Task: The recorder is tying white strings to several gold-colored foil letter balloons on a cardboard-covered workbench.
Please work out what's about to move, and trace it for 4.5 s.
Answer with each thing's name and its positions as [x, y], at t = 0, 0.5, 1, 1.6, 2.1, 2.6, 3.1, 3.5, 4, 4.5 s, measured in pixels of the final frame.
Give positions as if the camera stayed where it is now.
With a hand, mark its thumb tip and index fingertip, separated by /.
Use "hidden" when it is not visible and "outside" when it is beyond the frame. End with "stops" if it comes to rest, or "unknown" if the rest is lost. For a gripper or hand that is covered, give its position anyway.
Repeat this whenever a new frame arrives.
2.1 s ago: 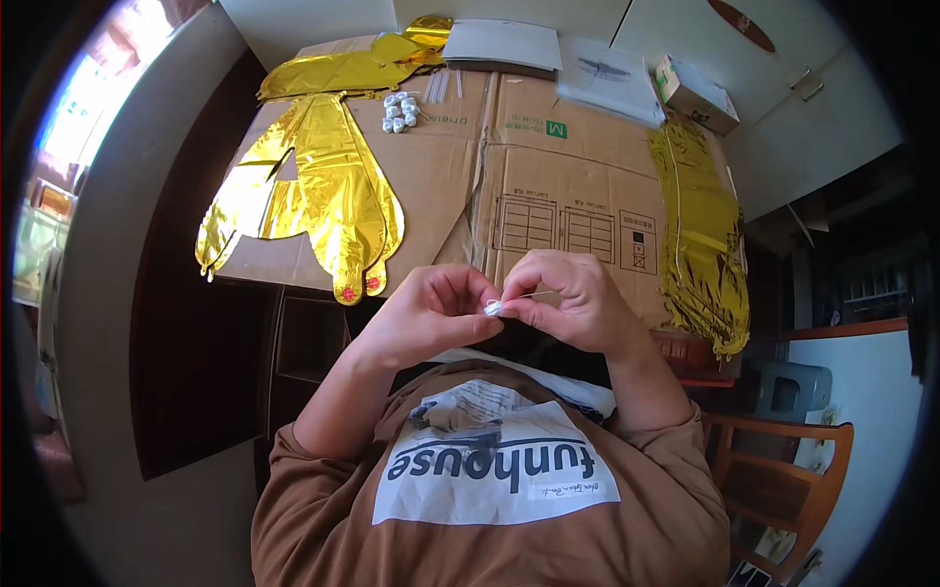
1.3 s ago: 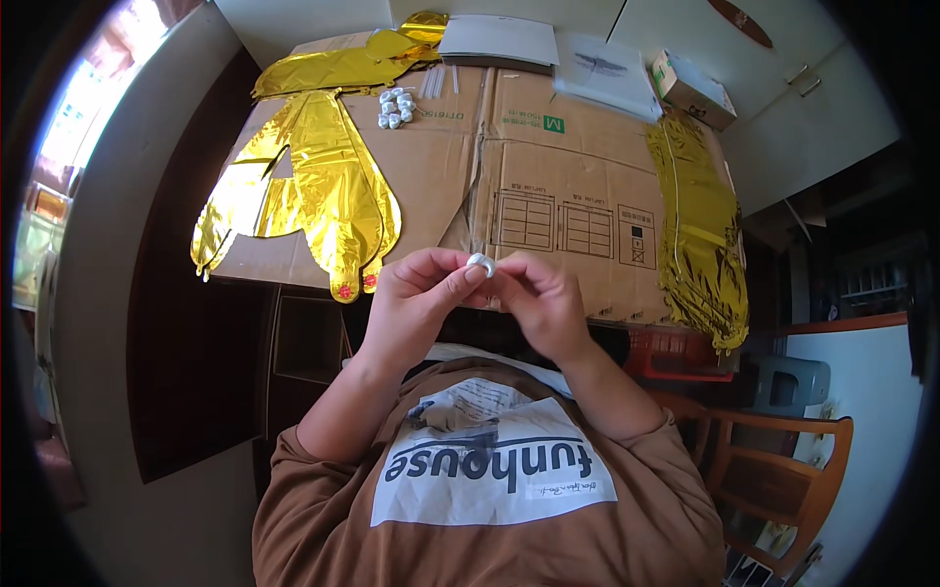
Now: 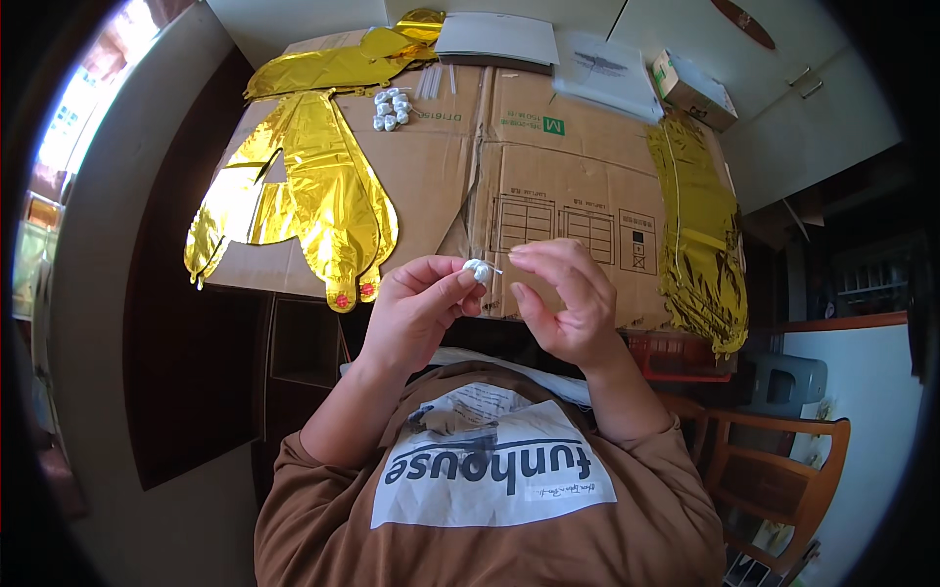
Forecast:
white ribbon string: [479, 271] [470, 257] [476, 279] [457, 250] [425, 156] [418, 120] stops
left hand: [459, 273]/[470, 268] [457, 265]/[462, 258] [472, 288]/[473, 275] [457, 262]/[456, 255] [398, 196]/[404, 186] [376, 222]/[384, 209] [383, 336]/[390, 332] [409, 358]/[410, 347] [406, 346]/[408, 344] [402, 351]/[404, 348]
right hand: [520, 281]/[523, 255] [480, 286]/[482, 278] [487, 285]/[497, 274] [468, 255]/[465, 247] [436, 155]/[435, 156] [422, 121]/[439, 115] [481, 327]/[484, 325] [468, 359]/[471, 353] [442, 358]/[443, 352] [431, 353]/[428, 350]

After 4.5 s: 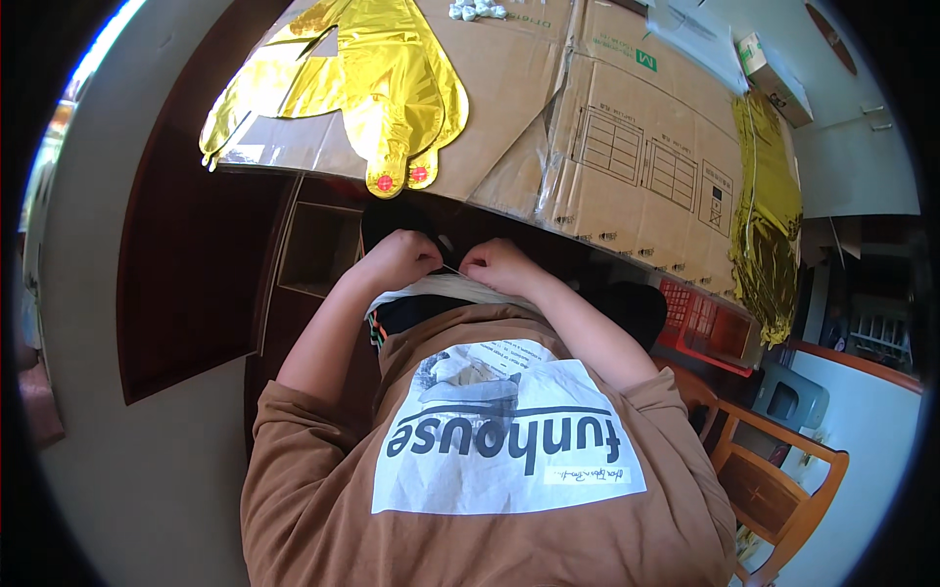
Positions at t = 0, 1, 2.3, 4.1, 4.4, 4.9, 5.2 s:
white ribbon string: [451, 270] [464, 265] [560, 319] [605, 40] [619, 37] outside outside
left hand: [436, 264]/[437, 262] [451, 268]/[452, 265] [520, 361]/[514, 360] [553, 13]/[565, 23] [578, 40]/[592, 43] outside outside
right hand: [466, 273]/[463, 270] [474, 266]/[475, 262] [598, 315]/[604, 304] [632, 104]/[639, 130] [654, 79]/[663, 100] [627, 84]/[632, 116] [614, 93]/[613, 121]

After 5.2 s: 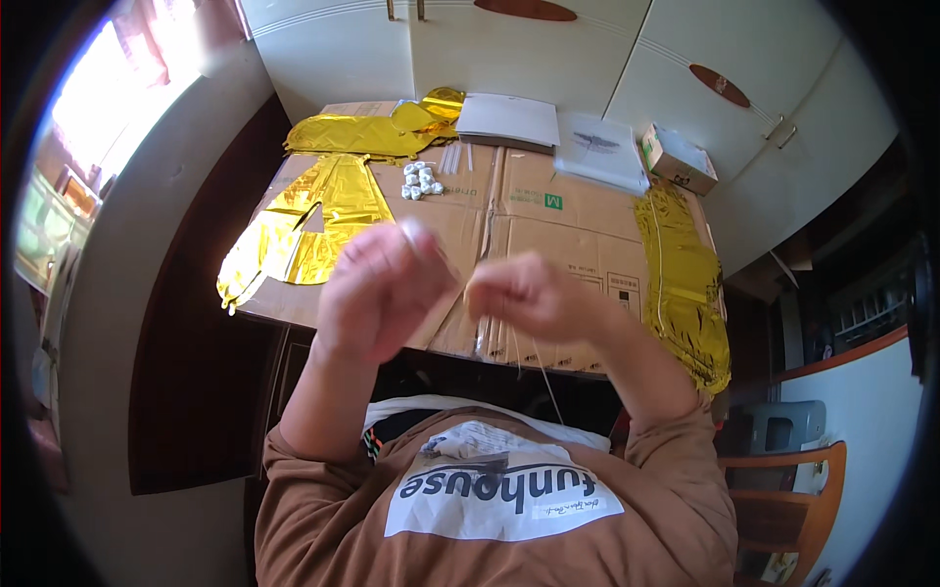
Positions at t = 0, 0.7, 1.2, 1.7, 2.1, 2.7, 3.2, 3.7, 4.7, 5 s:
white ribbon string: [411, 232] [399, 196] [430, 261] [501, 293] [453, 257] [457, 247] [496, 296] [473, 278] [492, 317] [493, 312]
left hand: [419, 251]/[446, 250] [394, 220]/[417, 211] [428, 267]/[449, 262] [477, 290]/[488, 284] [461, 278]/[480, 272] [460, 272]/[477, 268] [478, 298]/[497, 296] [455, 281]/[471, 278] [493, 323]/[494, 319] [492, 314]/[495, 313]
right hand: [482, 290]/[487, 302] [469, 283]/[480, 294] [462, 240]/[473, 255] [492, 267]/[494, 277] [490, 275]/[493, 285] [495, 297]/[497, 300] [495, 259]/[505, 264] [481, 293]/[486, 295] [501, 317]/[509, 309] [503, 308]/[511, 301]

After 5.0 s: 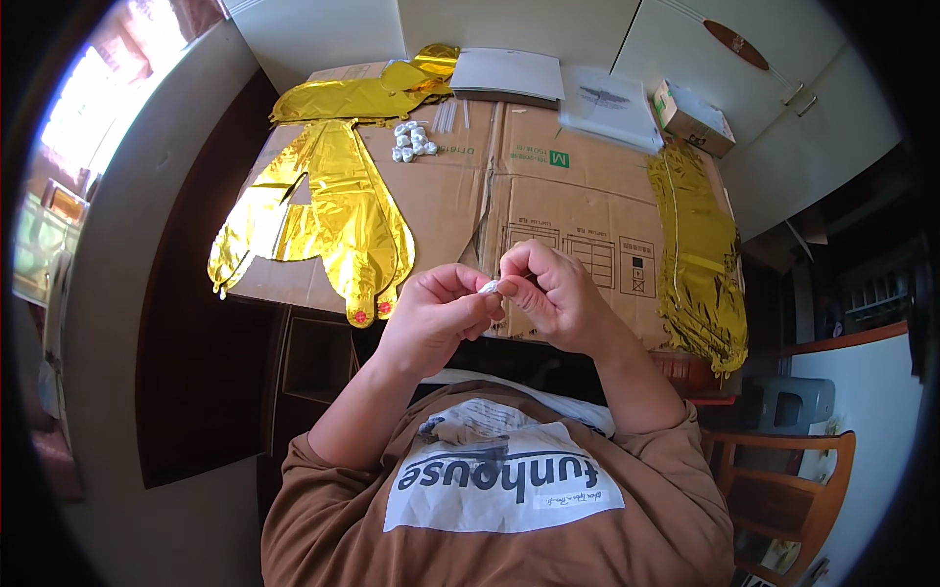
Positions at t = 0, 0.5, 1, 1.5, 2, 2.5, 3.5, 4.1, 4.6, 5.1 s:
white ribbon string: [489, 288] [487, 291] [489, 294] [500, 308] [472, 266] [468, 267] [465, 262] [472, 270] [460, 260] [465, 274]
left hand: [488, 291]/[491, 288] [487, 293]/[489, 291] [491, 298]/[492, 292] [494, 307]/[498, 306] [466, 274]/[463, 264] [464, 274]/[463, 269] [464, 266]/[464, 268] [466, 277]/[463, 272] [454, 268]/[454, 264] [469, 284]/[466, 277]
right hand: [500, 284]/[509, 275] [496, 297]/[504, 286] [499, 300]/[508, 286] [523, 289]/[523, 288] [477, 307]/[489, 298] [477, 299]/[481, 290] [501, 290]/[482, 249] [486, 298]/[481, 286] [470, 284]/[471, 278] [473, 276]/[478, 269]

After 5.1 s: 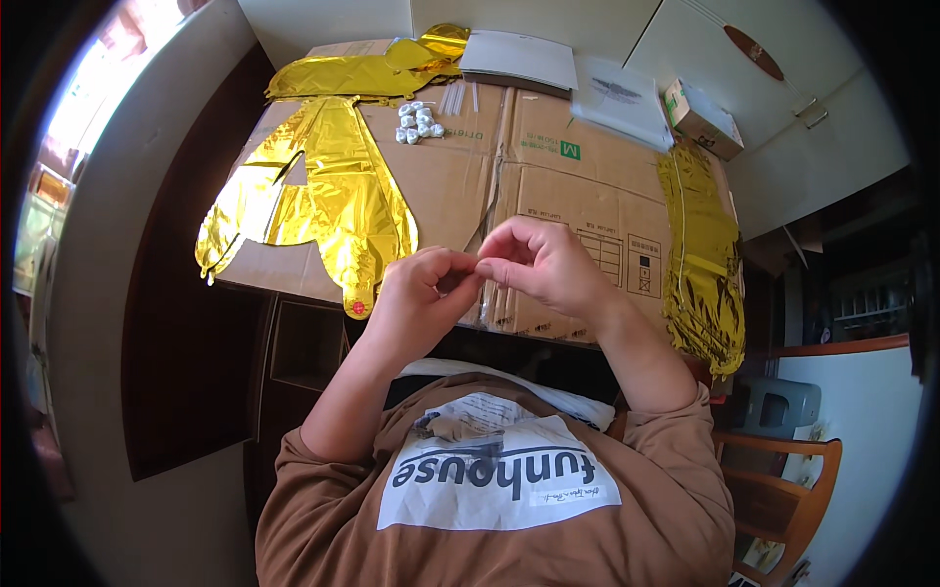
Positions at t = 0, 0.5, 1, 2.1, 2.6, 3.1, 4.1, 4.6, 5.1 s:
white ribbon string: [476, 269] [450, 145] [427, 135] stops
white ribbon string: hidden hidden hidden hidden [449, 371] [489, 403] [450, 303] [476, 308] [429, 319]
left hand: [479, 279]/[476, 271] [426, 250]/[421, 238] [402, 267]/[403, 262] [427, 364]/[427, 361] [440, 375]/[441, 368] [460, 335]/[459, 334] [452, 336]/[467, 322] [466, 325]/[469, 313] [440, 347]/[452, 333]
right hand: [484, 271]/[488, 263] [455, 152]/[458, 153] [437, 144]/[440, 131] [438, 370]/[438, 363] [456, 375]/[455, 369] [519, 368]/[499, 371] [459, 377]/[469, 370] [486, 353]/[491, 355] [488, 325]/[495, 327]

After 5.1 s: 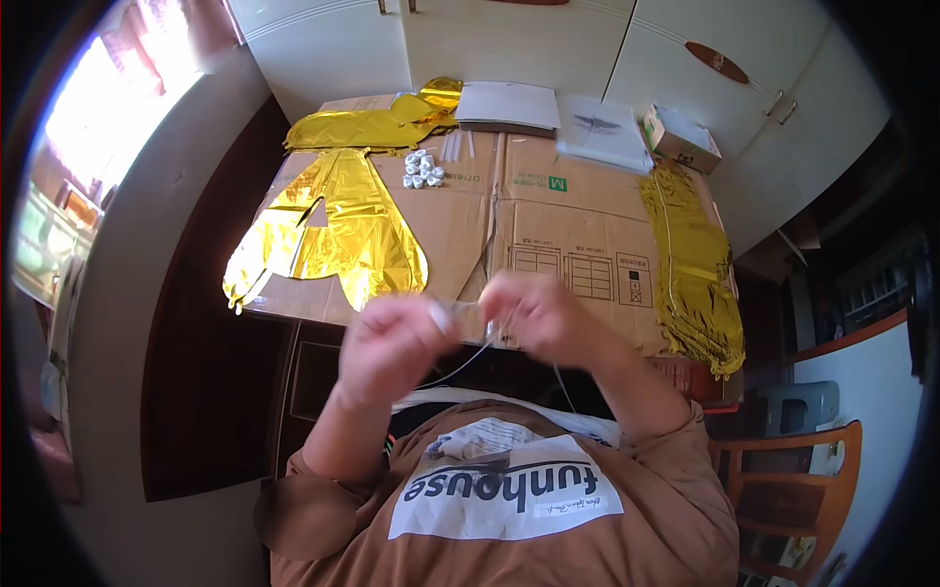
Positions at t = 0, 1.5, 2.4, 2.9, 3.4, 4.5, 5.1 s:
white ribbon string: [441, 316] [453, 315] [508, 320] [483, 266] [459, 261] [486, 284] [488, 291]
left hand: [450, 334]/[459, 324] [457, 315]/[470, 305] [489, 316]/[501, 316] [478, 283]/[483, 272] [463, 282]/[478, 278] [475, 285]/[488, 286] [474, 289]/[493, 299]
right hand: [488, 320]/[496, 325] [493, 305]/[495, 310] [505, 275]/[509, 280] [496, 311]/[503, 319] [492, 309]/[498, 309] [496, 258]/[505, 261] [495, 284]/[499, 280]

